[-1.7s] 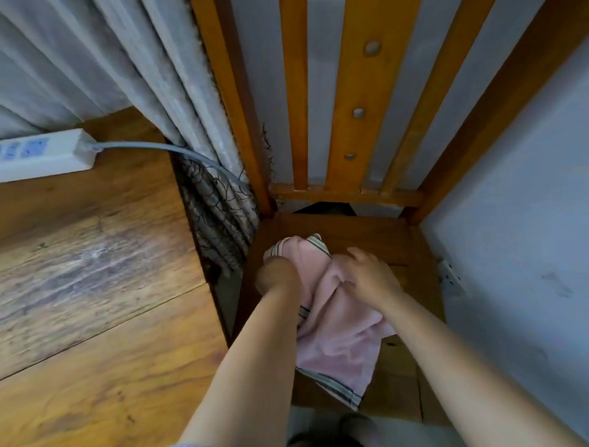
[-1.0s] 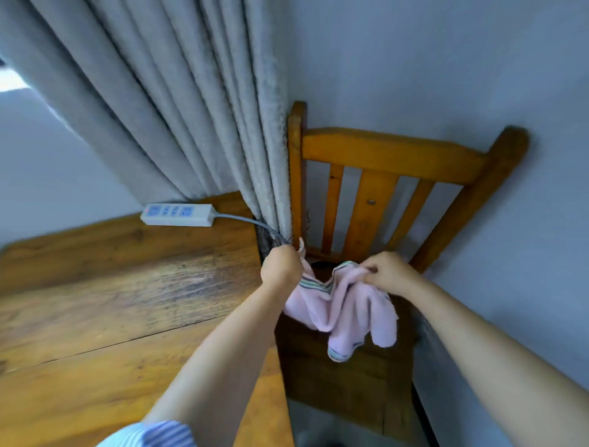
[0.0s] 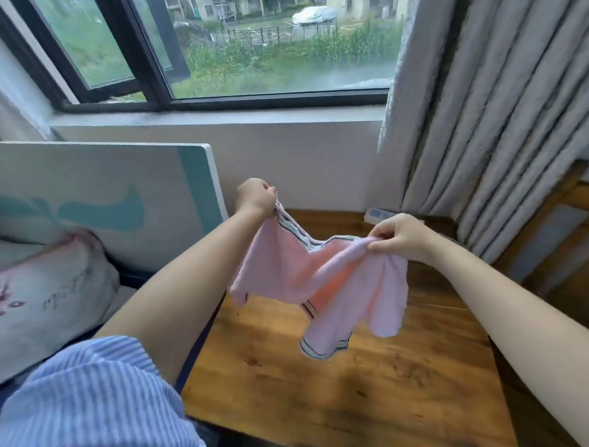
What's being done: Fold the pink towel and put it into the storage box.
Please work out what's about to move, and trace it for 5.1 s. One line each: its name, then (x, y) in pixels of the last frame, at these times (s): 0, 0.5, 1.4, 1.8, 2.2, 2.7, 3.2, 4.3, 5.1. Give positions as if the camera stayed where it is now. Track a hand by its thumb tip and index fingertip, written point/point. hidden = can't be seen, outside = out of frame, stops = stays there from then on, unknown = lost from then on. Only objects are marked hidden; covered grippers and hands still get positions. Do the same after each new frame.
pink towel with striped edges: (327, 281) (356, 328) (352, 343) (369, 339) (364, 335) (349, 299) (333, 270) (327, 299) (324, 352)
left hand: (267, 188)/(270, 200) (318, 274)/(320, 279) (286, 322)/(291, 321) (315, 309)/(302, 310) (304, 314)/(307, 317) (284, 255)/(289, 269) (266, 189)/(270, 200) (260, 306)/(255, 308) (260, 311)/(259, 314)
right hand: (366, 246)/(364, 248) (423, 319)/(425, 327) (384, 292)/(385, 296) (396, 280)/(396, 285) (387, 274)/(386, 279) (379, 233)/(378, 238) (405, 208)/(395, 203) (386, 331)/(390, 335) (378, 324)/(379, 333)

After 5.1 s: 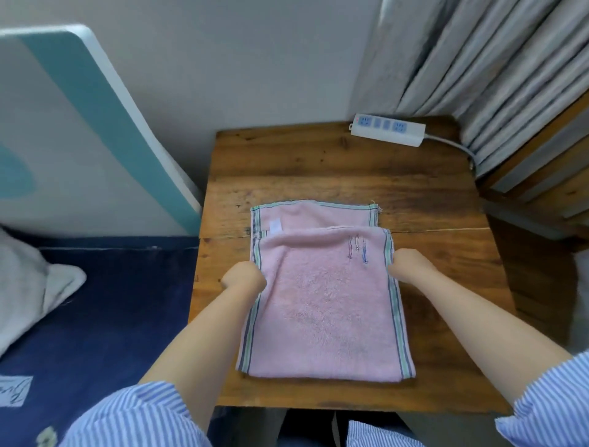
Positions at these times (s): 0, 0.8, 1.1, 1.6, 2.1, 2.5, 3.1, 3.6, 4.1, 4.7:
pink towel with striped edges: (325, 295) (326, 296) (325, 291) (319, 277) (319, 277) (322, 278) (326, 147) (320, 258) (312, 140) (320, 256)
left hand: (249, 278)/(249, 279) (271, 228)/(269, 232) (271, 220)/(271, 223) (261, 209)/(259, 209) (258, 209)/(257, 212) (246, 208)/(246, 204) (189, 129)/(187, 118) (151, 142)/(172, 136) (168, 133)/(177, 129) (234, 315)/(244, 314)
right hand: (390, 266)/(391, 275) (378, 232)/(375, 228) (374, 224)/(368, 227) (371, 209)/(368, 209) (372, 210)/(372, 210) (392, 201)/(392, 200) (476, 139)/(459, 121) (476, 131)/(459, 124) (456, 124)/(437, 117) (407, 321)/(397, 322)

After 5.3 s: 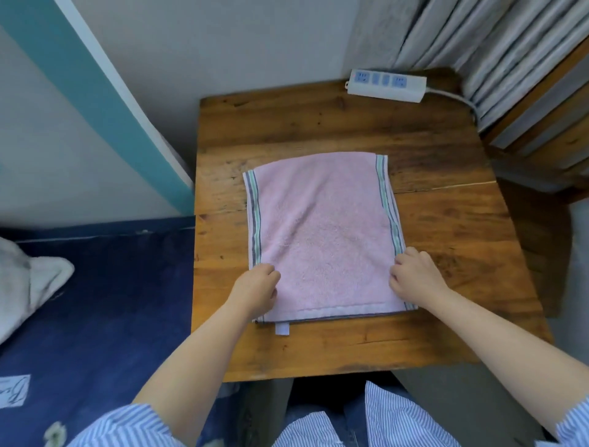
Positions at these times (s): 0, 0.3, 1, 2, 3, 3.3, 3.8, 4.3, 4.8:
pink towel with striped edges: (327, 238) (326, 239) (326, 239) (326, 239) (329, 259) (330, 266) (332, 273) stops
left hand: (270, 282)/(271, 281) (291, 224)/(294, 202) (284, 205)/(272, 195) (272, 174)/(268, 159) (248, 242)/(253, 237) (248, 292)/(258, 288) (258, 317)/(273, 305) (281, 288)/(287, 280) (294, 263)/(280, 237)
right hand: (387, 270)/(391, 272) (339, 220)/(334, 201) (361, 195)/(367, 176) (361, 162)/(361, 142) (411, 229)/(400, 230) (424, 291)/(417, 287) (435, 321)/(424, 320) (379, 281)/(366, 267) (336, 256)/(331, 232)

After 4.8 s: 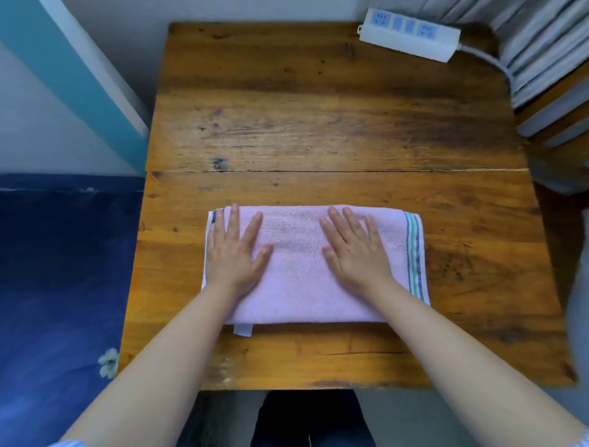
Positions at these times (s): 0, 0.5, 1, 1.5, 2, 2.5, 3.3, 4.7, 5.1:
pink towel with striped edges: (313, 265) (313, 265) (313, 265) (328, 265) (370, 271) (438, 226) (398, 273) (384, 277) (383, 278)
left hand: (269, 245)/(256, 211) (262, 241)/(246, 211) (256, 295)/(244, 261) (346, 246)/(349, 213) (410, 197)/(420, 196) (435, 123)/(453, 123) (290, 274)/(316, 275) (358, 249)/(347, 212) (323, 283)/(313, 280)
right hand: (324, 243)/(322, 211) (387, 234)/(400, 207) (390, 295)/(418, 269) (396, 305)/(408, 305) (448, 275)/(459, 272) (514, 182)/(517, 182) (420, 365)/(419, 342) (420, 260)/(439, 240) (357, 228)/(362, 197)

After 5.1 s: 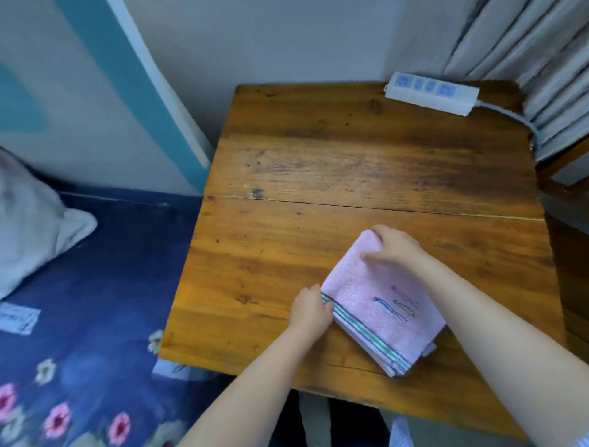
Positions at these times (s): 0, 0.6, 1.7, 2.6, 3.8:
pink towel with striped edges: (382, 304) (217, 367) outside outside outside
left hand: (326, 300)/(319, 297) (173, 409)/(171, 400) unknown
right hand: (359, 256)/(370, 230) (231, 337)/(214, 325) unknown

